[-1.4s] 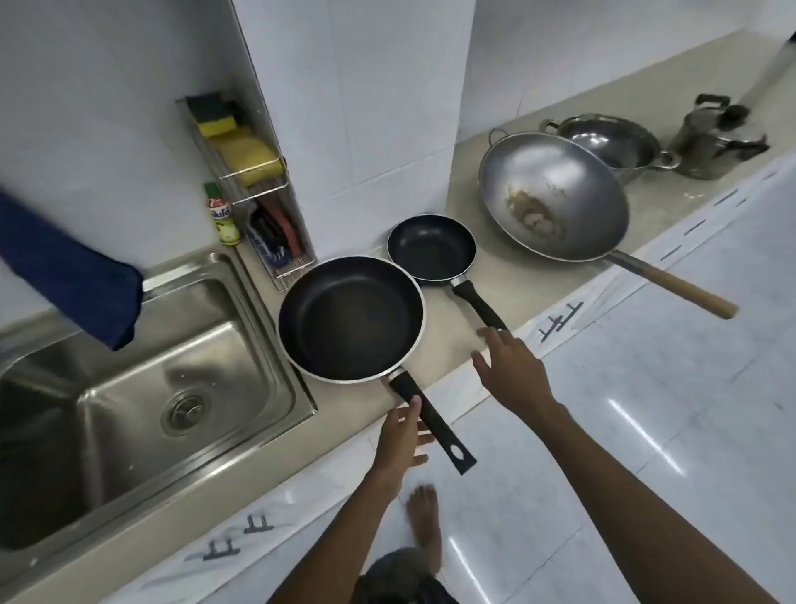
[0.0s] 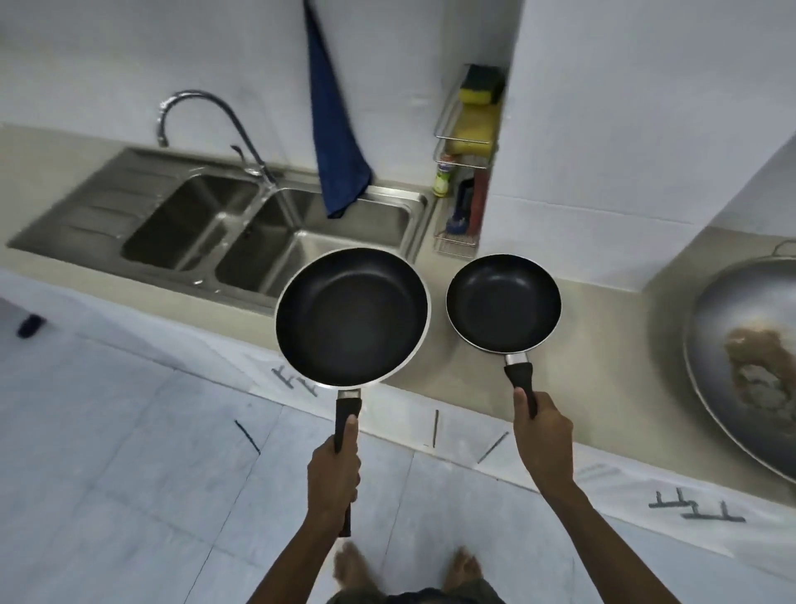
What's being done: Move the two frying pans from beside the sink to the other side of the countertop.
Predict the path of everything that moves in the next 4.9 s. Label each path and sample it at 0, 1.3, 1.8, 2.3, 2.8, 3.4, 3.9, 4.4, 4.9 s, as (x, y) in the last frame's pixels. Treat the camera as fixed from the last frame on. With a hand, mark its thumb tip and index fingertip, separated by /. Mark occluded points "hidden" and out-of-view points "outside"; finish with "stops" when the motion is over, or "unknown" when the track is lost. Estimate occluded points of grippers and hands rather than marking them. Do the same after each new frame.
large black frying pan: (352, 318) outside outside outside outside outside outside outside outside
small black frying pan: (504, 304) outside outside outside outside outside outside outside outside
left hand: (354, 421)/(358, 460) outside outside outside outside outside outside stops
right hand: (522, 393)/(522, 410) outside outside outside outside outside outside outside outside

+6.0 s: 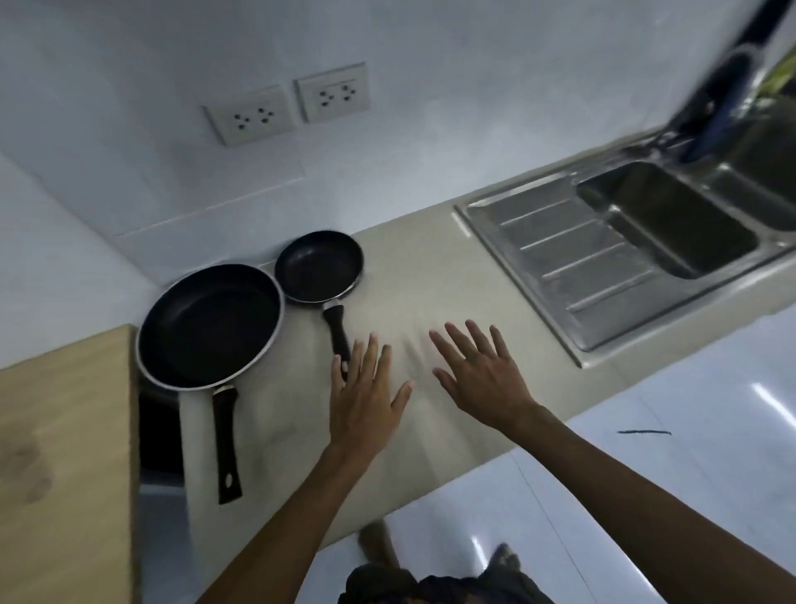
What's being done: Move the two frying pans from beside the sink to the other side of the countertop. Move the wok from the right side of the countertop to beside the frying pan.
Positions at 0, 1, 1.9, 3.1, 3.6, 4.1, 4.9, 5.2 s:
left hand: (409, 382)/(384, 349) outside outside outside outside outside outside outside
right hand: (437, 371)/(439, 334) outside outside outside outside outside outside outside

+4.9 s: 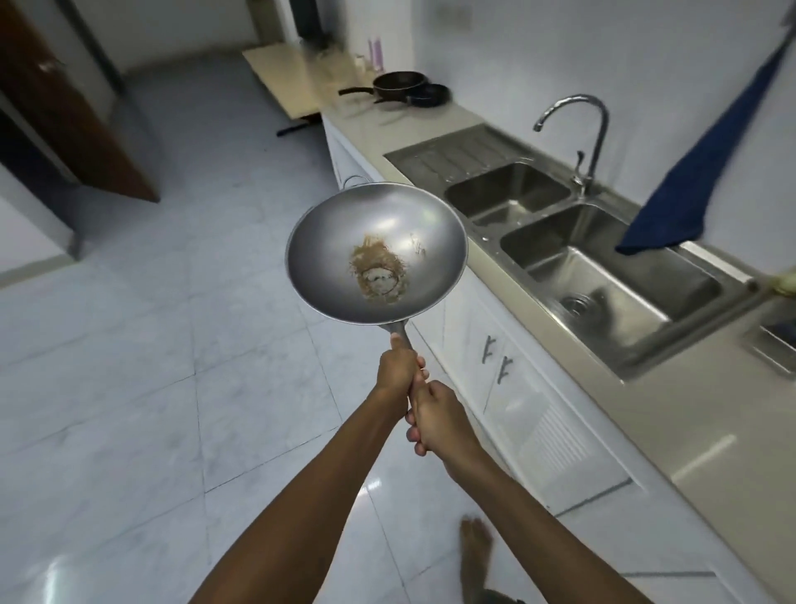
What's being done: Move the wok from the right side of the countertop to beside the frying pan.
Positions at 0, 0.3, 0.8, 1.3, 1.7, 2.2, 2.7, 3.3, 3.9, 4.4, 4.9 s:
steel wok with wooden handle: (377, 253) (355, 200) (357, 148) (389, 116) (420, 114) (441, 124) (451, 127) (457, 131) stops
left hand: (396, 333)/(422, 363) (370, 252)/(392, 273) (347, 171)/(358, 186) (363, 124)/(366, 135) (380, 112)/(377, 119) (387, 115)/(378, 119) (386, 115)/(377, 119) (387, 119)/(381, 127) (386, 117)/(380, 127) (375, 109)/(376, 124) (361, 116)/(374, 115)
right hand: (419, 370)/(407, 399) (388, 278)/(380, 297) (346, 177)/(339, 194) (355, 124)/(350, 138) (366, 107)/(359, 117) (365, 109)/(358, 113) (366, 112)/(360, 119) (368, 114)/(364, 124) (368, 114)/(365, 124) (361, 113)/(369, 122) (354, 128)/(367, 130)

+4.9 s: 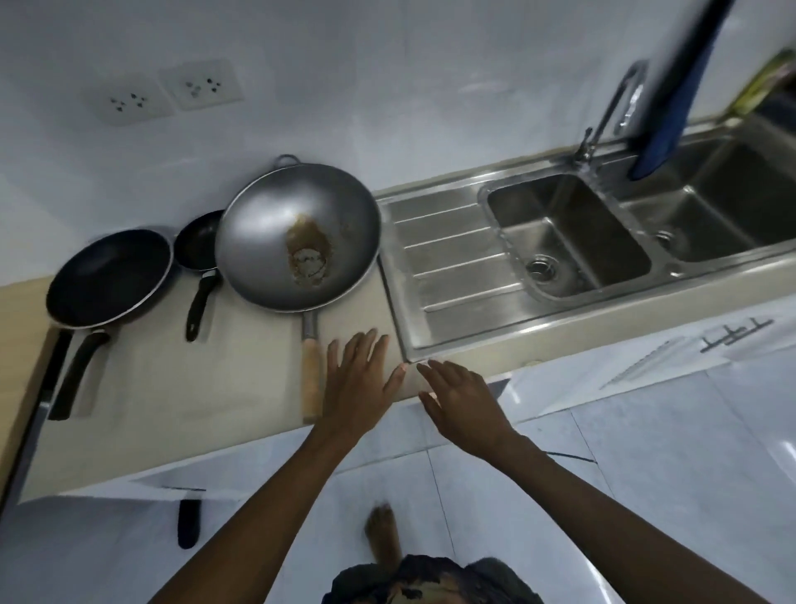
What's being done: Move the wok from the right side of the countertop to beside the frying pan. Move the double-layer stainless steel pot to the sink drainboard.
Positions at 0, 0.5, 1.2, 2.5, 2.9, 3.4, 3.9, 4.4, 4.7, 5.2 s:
left hand: (402, 364)/(384, 338) (741, 393)/(708, 357) outside outside outside outside outside outside outside outside
right hand: (424, 393)/(424, 366) (751, 407)/(756, 382) outside outside outside outside outside outside outside outside

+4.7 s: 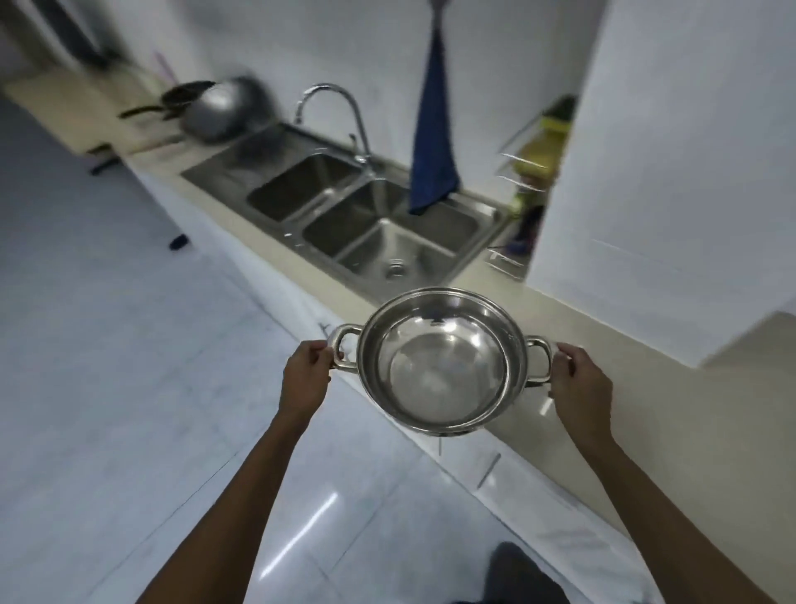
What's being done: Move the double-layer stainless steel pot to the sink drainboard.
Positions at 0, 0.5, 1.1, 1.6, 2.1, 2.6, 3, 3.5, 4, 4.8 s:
open stainless steel pot with loop handles: (442, 361) (255, 267) (203, 191) (238, 150) (273, 135) (283, 137) stops
left hand: (328, 350)/(331, 350) (152, 279)/(158, 282) (124, 191)/(128, 193) (178, 144)/(179, 144) (223, 135)/(221, 128) (234, 134)/(239, 127) (232, 132)/(238, 127) (225, 127)/(226, 122) (210, 133)/(221, 129) (254, 247)/(293, 234)
right hand: (562, 357)/(553, 350) (326, 224)/(325, 225) (252, 159)/(257, 162) (275, 125)/(280, 130) (305, 125)/(312, 123) (312, 129)/(321, 128) (310, 135)/(319, 132) (289, 131)/(299, 128) (233, 140)/(247, 136) (247, 257)/(273, 267)

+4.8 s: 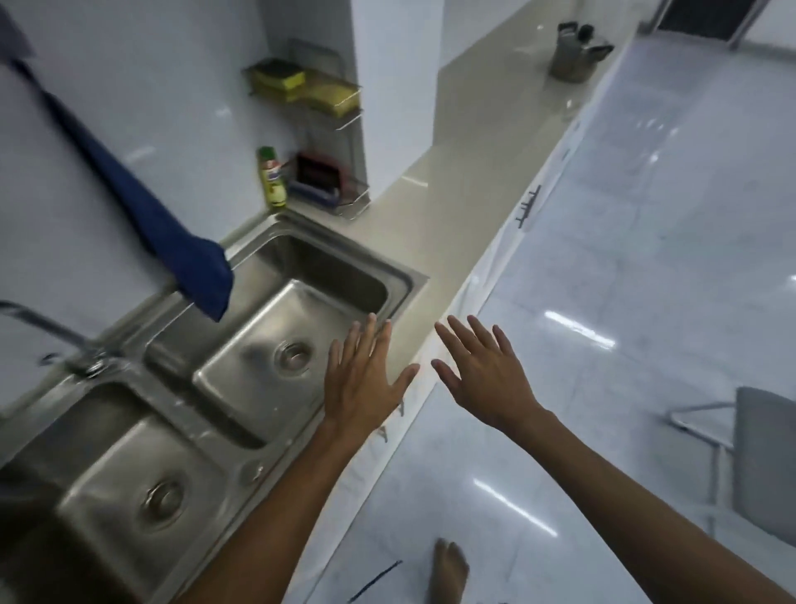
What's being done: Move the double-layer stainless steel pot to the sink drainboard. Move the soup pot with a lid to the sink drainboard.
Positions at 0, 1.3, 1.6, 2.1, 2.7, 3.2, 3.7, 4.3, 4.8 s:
lidded soup pot with black handles: (577, 55) (577, 55) (577, 55) (577, 55) (577, 54) (583, 59) (608, 87) (591, 199) (504, 353)
left hand: (415, 363)/(384, 320) (634, 58)/(613, 49) (631, 41)/(606, 39) (611, 25)/(583, 36) (593, 38)/(583, 54) (607, 52)/(601, 54) (659, 81)/(644, 83) (682, 214)/(668, 226) (604, 413)/(587, 433)
right hand: (437, 362)/(442, 330) (644, 57)/(650, 51) (645, 24)/(647, 20) (595, 6)/(591, 4) (570, 21)/(565, 25) (575, 23)/(571, 27) (591, 48)/(591, 48) (552, 133)/(550, 139) (443, 264)/(441, 271)

